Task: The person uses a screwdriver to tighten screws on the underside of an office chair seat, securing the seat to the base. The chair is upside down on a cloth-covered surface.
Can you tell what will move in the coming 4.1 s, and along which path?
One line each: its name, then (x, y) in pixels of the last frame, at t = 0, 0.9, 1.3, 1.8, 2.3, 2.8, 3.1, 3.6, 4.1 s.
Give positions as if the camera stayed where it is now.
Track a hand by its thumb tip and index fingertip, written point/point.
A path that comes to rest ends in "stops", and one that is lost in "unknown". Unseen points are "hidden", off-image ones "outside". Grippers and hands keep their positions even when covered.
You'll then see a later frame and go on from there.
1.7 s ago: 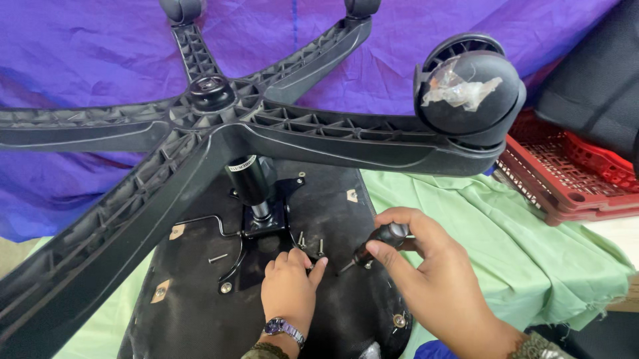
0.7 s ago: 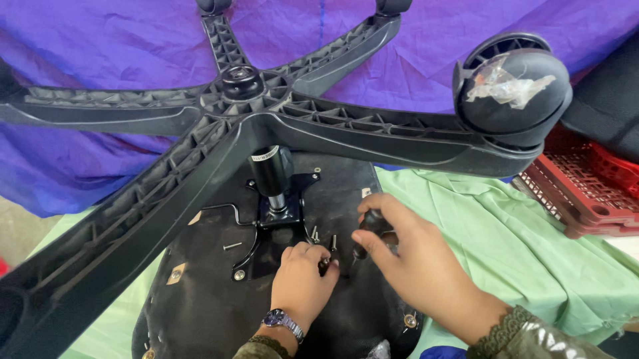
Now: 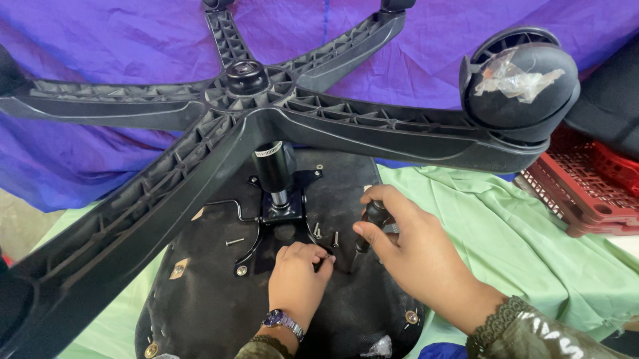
red and black screwdriver: (366, 232) (367, 226) (357, 222) (339, 217) (333, 215) (330, 213) stops
left hand: (331, 258)/(324, 260) (330, 261)/(327, 254) (332, 262)/(325, 258) (336, 266)/(322, 253) (334, 264)/(326, 263) (336, 262)/(330, 258) (336, 263)/(328, 252) (337, 265)/(326, 260) (340, 270)/(330, 260)
right hand: (359, 229)/(363, 198) (367, 219)/(375, 194) (358, 216)/(367, 192) (350, 218)/(329, 179) (332, 212)/(323, 176) (321, 205)/(324, 183) (336, 200)/(320, 178) (333, 198)/(320, 167) (326, 198)/(312, 170)

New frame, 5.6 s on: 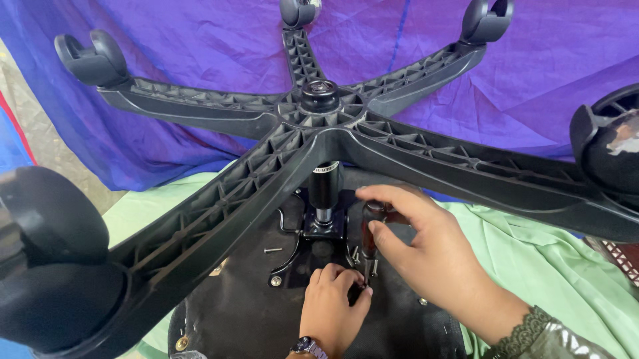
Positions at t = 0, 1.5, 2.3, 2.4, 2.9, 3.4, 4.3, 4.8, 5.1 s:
red and black screwdriver: (369, 240) (373, 248) (374, 253) (375, 247) (372, 255) (370, 258) (374, 248) (372, 248) (370, 254)
right hand: (371, 229)/(363, 194) (382, 239)/(374, 202) (369, 243)/(369, 216) (375, 238)/(372, 201) (370, 238)/(365, 211) (359, 248)/(361, 218) (367, 239)/(364, 202) (372, 238)/(364, 202) (368, 242)/(358, 207)

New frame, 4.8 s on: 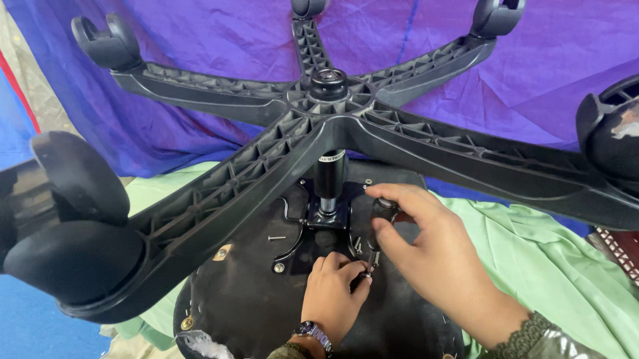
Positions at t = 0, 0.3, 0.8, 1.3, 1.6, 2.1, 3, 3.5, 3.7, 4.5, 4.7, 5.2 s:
right hand: (376, 225)/(370, 190) (373, 227)/(364, 193) (378, 231)/(370, 197) (372, 229)/(359, 199) (357, 229)/(352, 202) (363, 227)/(358, 195) (393, 224)/(386, 192) (388, 221)/(376, 189) (375, 220)/(375, 189) (373, 223)/(375, 192) (387, 217)/(379, 182) (379, 217)/(375, 189)

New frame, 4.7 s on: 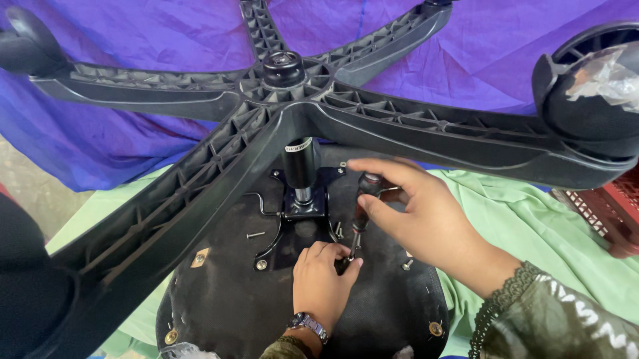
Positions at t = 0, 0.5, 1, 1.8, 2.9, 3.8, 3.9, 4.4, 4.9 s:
red and black screwdriver: (361, 212) (358, 214) (349, 213) (360, 214) (362, 217) (362, 224) (364, 220) (366, 223) (369, 226)
right hand: (364, 205)/(351, 168) (355, 206)/(348, 177) (346, 205)/(337, 185) (365, 201)/(354, 175) (374, 204)/(350, 180) (370, 218)/(348, 194) (375, 217)/(356, 191) (377, 218)/(361, 191) (374, 218)/(369, 203)

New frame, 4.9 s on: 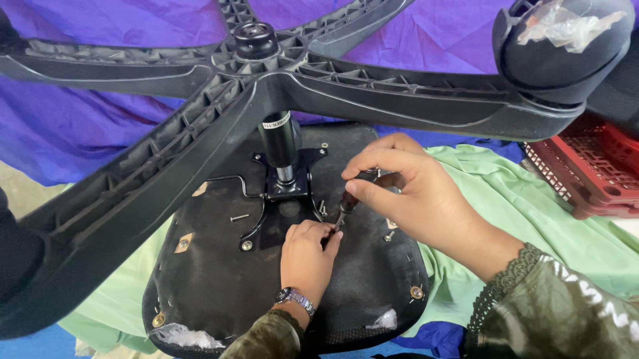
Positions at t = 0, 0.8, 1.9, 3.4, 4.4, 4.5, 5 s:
red and black screwdriver: (350, 197) (348, 201) (353, 203) (381, 207) (275, 202) (271, 203) (259, 206)
silver screw with washer: (334, 232) (334, 235) (338, 239) (314, 231) stops
silver screw with washer: (247, 245) (247, 245) (247, 245) (247, 245) (242, 248) (242, 248) (234, 251)
left hand: (340, 233)/(332, 231) (341, 236)/(332, 235) (341, 240)/(335, 237) (314, 231)/(309, 226) (244, 251)/(239, 246) stops
right hand: (355, 190)/(350, 175) (353, 191)/(342, 169) (355, 191)/(348, 170) (423, 187)/(422, 181) (288, 181)/(293, 168) (282, 182)/(285, 169) (263, 186)/(267, 170)

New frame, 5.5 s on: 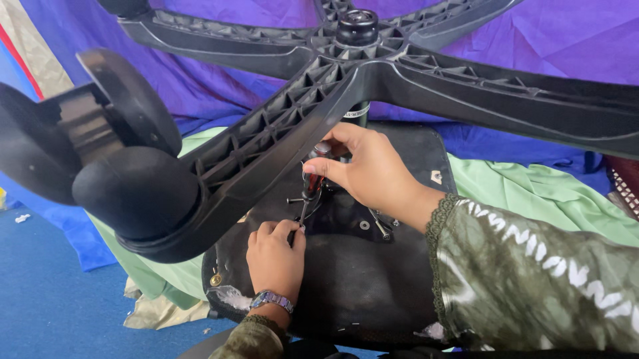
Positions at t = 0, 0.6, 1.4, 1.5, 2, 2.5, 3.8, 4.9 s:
red and black screwdriver: (312, 184) (312, 183) (307, 189) (305, 190) (303, 191) (309, 188) (318, 198) (317, 194)
right hand: (307, 169)/(315, 149) (316, 166)/(312, 157) (307, 174)/(314, 162) (302, 174)/(303, 164) (301, 176)/(303, 172) (313, 170)/(309, 156) (320, 189)/(311, 163) (329, 188)/(313, 157)

